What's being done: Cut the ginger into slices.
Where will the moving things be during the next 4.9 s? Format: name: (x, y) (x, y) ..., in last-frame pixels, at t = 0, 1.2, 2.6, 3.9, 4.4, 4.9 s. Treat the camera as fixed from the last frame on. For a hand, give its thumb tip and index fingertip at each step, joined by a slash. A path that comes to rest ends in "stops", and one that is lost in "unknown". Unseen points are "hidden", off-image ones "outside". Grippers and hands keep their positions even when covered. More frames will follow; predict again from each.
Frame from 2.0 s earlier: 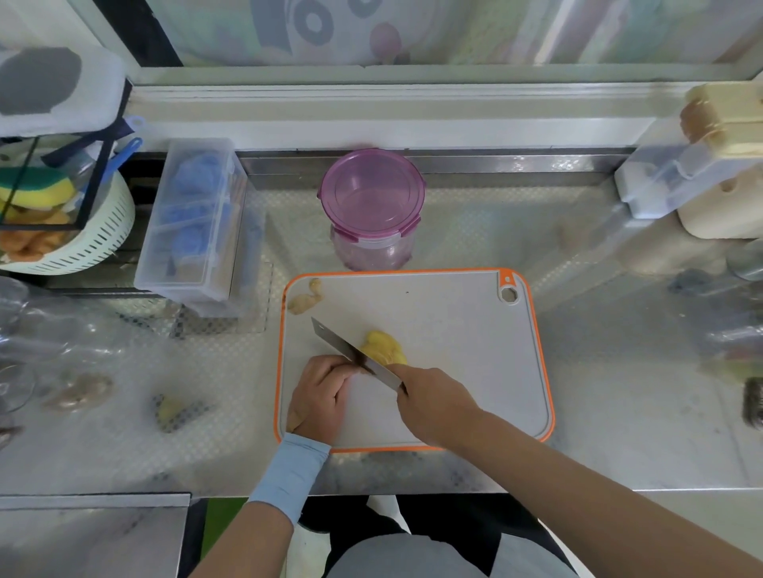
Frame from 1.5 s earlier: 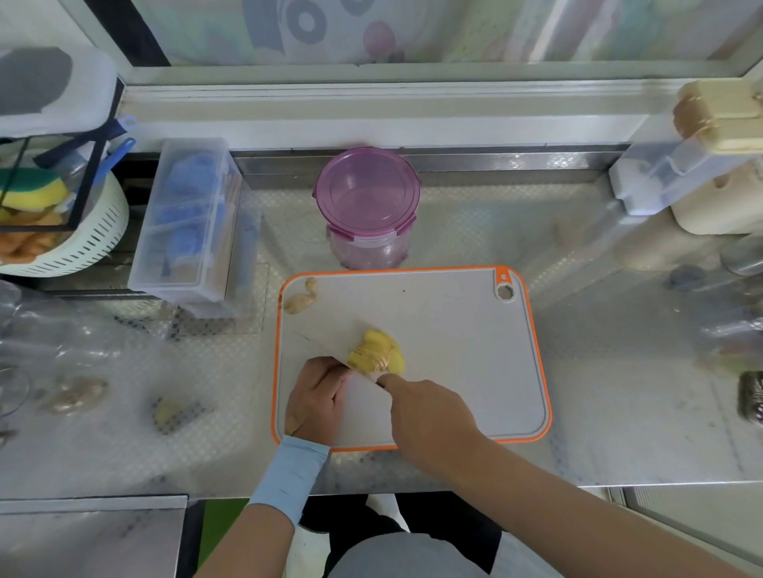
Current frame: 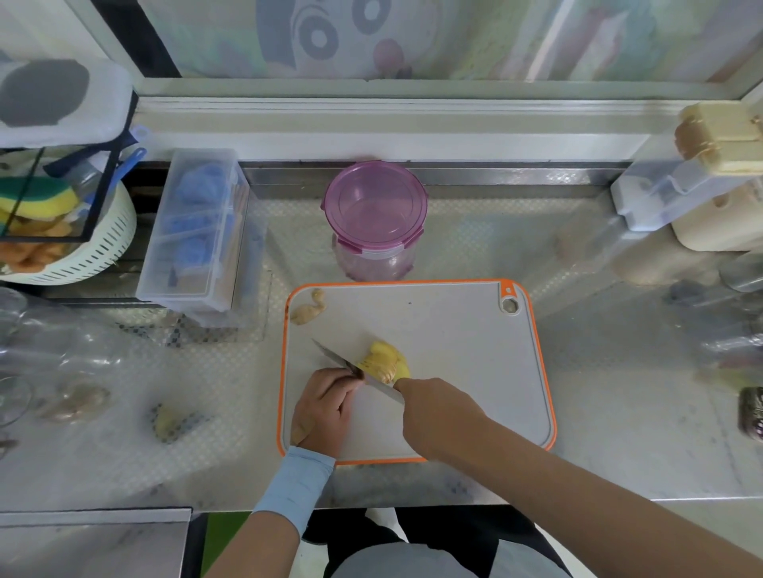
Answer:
cleaver with black handle: (376, 383) (373, 378) (367, 381) (377, 363) (378, 345) (388, 324)
small round ginger end piece: hidden hidden hidden hidden (339, 382) (313, 333)
left hand: (350, 379)/(356, 377) (349, 381)/(357, 379) (341, 382)/(350, 377) (344, 381)/(347, 375) (344, 380)/(356, 379) (291, 316)/(298, 321)
right hand: (420, 409)/(404, 406) (403, 389)/(378, 373) (421, 406)/(386, 385) (401, 374)/(387, 360) (400, 365)/(394, 359) (410, 339)/(404, 327)

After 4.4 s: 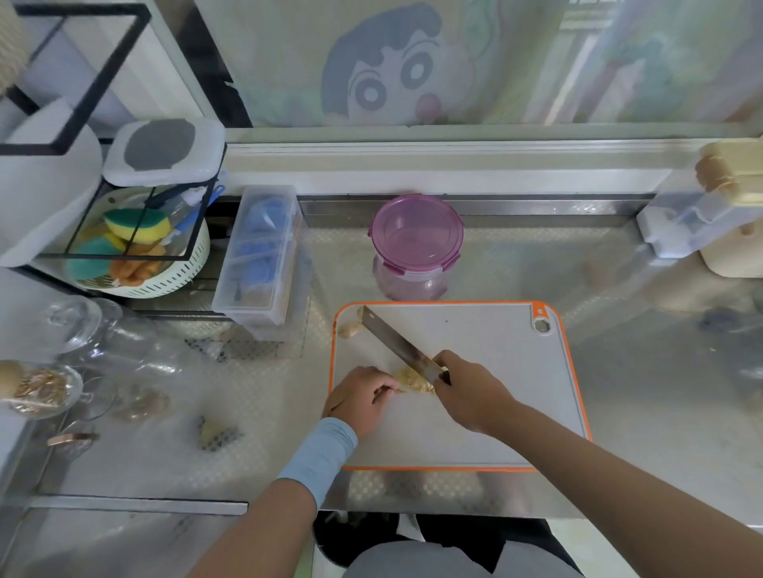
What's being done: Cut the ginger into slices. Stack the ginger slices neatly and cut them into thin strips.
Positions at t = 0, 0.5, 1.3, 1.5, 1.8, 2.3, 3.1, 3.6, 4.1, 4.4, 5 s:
cleaver with black handle: (417, 359) (427, 340) (486, 345) (487, 344) (479, 343) stops
bunch of yellow ginger slices: (414, 379) (414, 379) (414, 379) (414, 379) (423, 385) (425, 382) (418, 379) (431, 387) (423, 389) (421, 380) (436, 390)
small round ginger end piece: (384, 390) (357, 349) stops
elongated tan ginger offcut: (349, 329) (349, 329) (349, 329) (349, 329) hidden hidden (355, 373) (351, 387) stops
left hand: (388, 389)/(399, 389) (340, 329)/(346, 334) (425, 385)/(431, 358) (391, 361)/(401, 344) (363, 357)/(366, 347) (347, 326)/(351, 313) (364, 373)/(359, 369) (432, 398)/(431, 356) (411, 395)/(415, 365) (441, 396)/(420, 360) (403, 336)/(407, 306)
right hand: (441, 375)/(435, 370) (450, 351)/(444, 341) (510, 390)/(488, 358) (508, 381)/(490, 359) (425, 398)/(431, 363) (422, 396)/(423, 356) (418, 383)/(413, 351) (442, 398)/(429, 364) (435, 382)/(426, 370) (433, 373)/(425, 376) (442, 358)/(442, 358)

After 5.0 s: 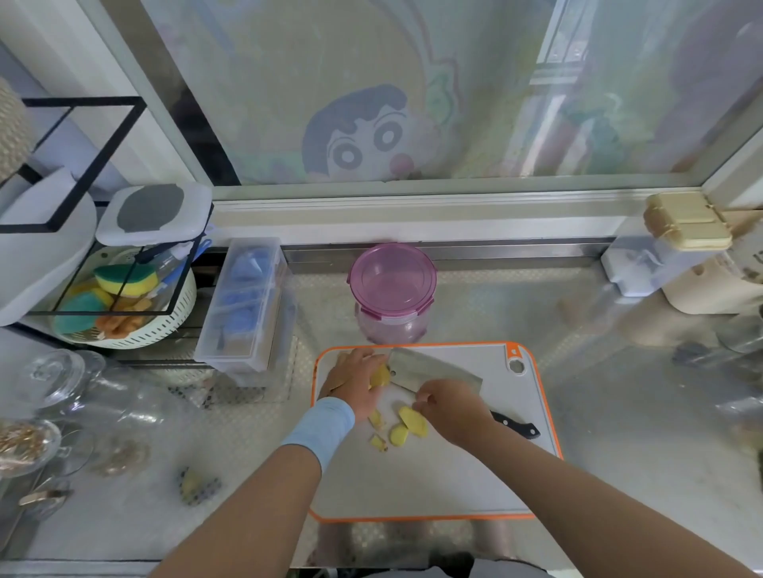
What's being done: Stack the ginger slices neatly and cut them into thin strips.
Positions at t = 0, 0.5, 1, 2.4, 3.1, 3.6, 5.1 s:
white cutting board with orange rim: (432, 427) (432, 433) (434, 459) stops
bunch of yellow ginger slices: (405, 425) (405, 425) (405, 425) (442, 488) (430, 453) (396, 477) (408, 475)
small stack of yellow ginger slices: (380, 375) (378, 379) (370, 405) stops
left hand: (380, 380)/(384, 351) (377, 367)/(376, 337) (372, 417)/(371, 386) (409, 481)/(416, 459) (429, 441)/(420, 442) (390, 464)/(384, 462) (404, 444)/(404, 446)
right hand: (419, 402)/(419, 402) (450, 378)/(434, 347) (436, 399)/(434, 376) (454, 493)/(448, 471) (432, 444)/(424, 436) (412, 474)/(408, 455) (410, 454)/(412, 461)

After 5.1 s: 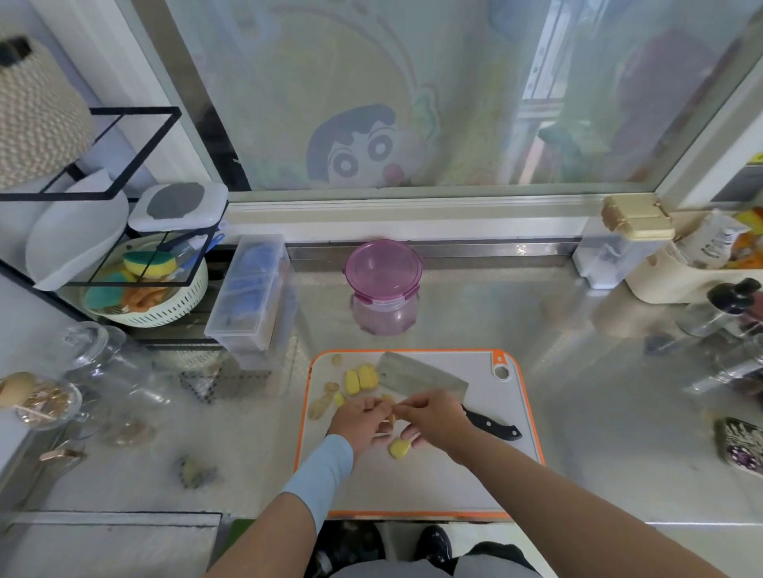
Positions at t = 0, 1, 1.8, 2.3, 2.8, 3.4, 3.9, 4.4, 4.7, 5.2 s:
bunch of yellow ginger slices: (390, 418) (395, 416) (399, 430) stops
left hand: (390, 405)/(389, 408) (399, 409)/(391, 408) (392, 421)/(388, 412) (389, 418)/(394, 405) (375, 414)/(387, 410) (400, 429)/(388, 413) (378, 421)/(386, 421) (372, 415)/(383, 427) (388, 420)/(386, 415) (388, 413)/(379, 419)
right hand: (394, 410)/(395, 416) (402, 414)/(405, 424) (420, 428)/(422, 437) (411, 416)/(403, 416) (415, 413)/(403, 414) (415, 415)/(400, 422) (415, 413)/(398, 410) (413, 411)/(398, 415) (413, 411)/(399, 413) (417, 414)/(402, 409)

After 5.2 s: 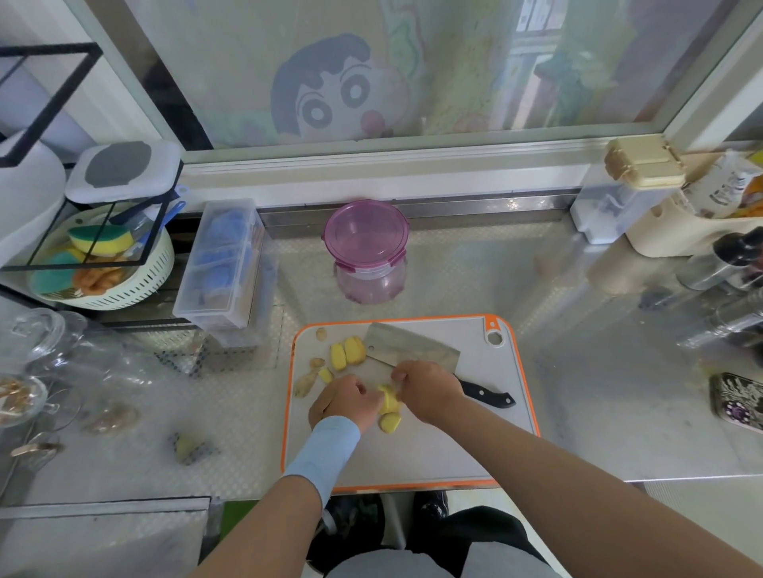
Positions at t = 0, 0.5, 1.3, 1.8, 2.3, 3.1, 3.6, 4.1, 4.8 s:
bunch of yellow ginger slices: (389, 403) (387, 406) (381, 402) (383, 400) (386, 407) (426, 406) (387, 413) (379, 418) (383, 412)
left hand: (376, 388)/(367, 394) (371, 420)/(383, 426) (371, 414)/(372, 408) (365, 404)/(363, 401) (374, 403)/(372, 395) (410, 398)/(416, 396) (382, 388)/(381, 382) (363, 416)/(367, 415) (360, 423)/(374, 414)
right hand: (407, 387)/(391, 382) (389, 424)/(408, 410) (383, 413)/(383, 402) (383, 411)/(380, 379) (381, 420)/(379, 389) (426, 409)/(425, 393) (396, 393)/(394, 385) (373, 404)/(368, 394) (393, 424)/(384, 386)

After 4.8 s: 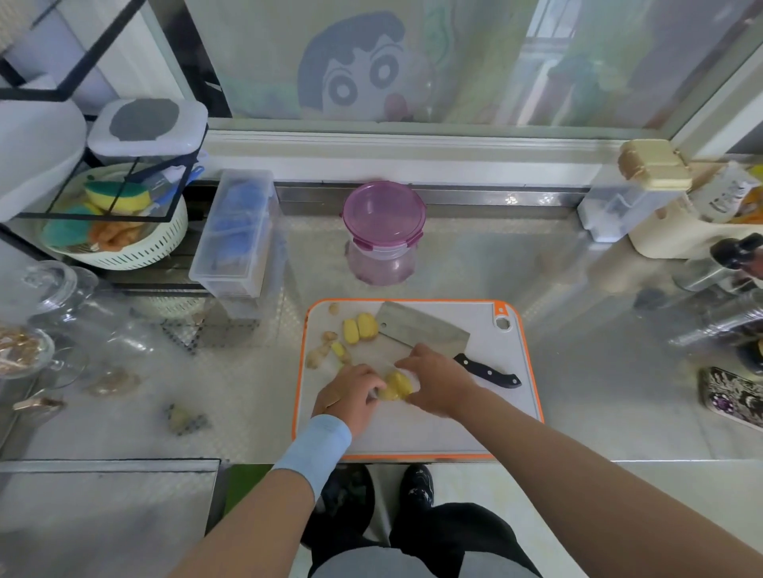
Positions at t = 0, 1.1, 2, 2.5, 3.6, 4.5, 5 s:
left hand: (372, 394)/(386, 386) (381, 407)/(386, 388) (379, 406)/(382, 398) (382, 404)/(384, 405) (394, 408)/(395, 390) (390, 402)/(389, 381) (393, 400)/(390, 386)
right hand: (405, 398)/(396, 362) (403, 405)/(395, 368) (397, 402)/(388, 374) (393, 401)/(389, 374) (407, 403)/(400, 378) (395, 408)/(386, 378) (396, 409)/(388, 377)

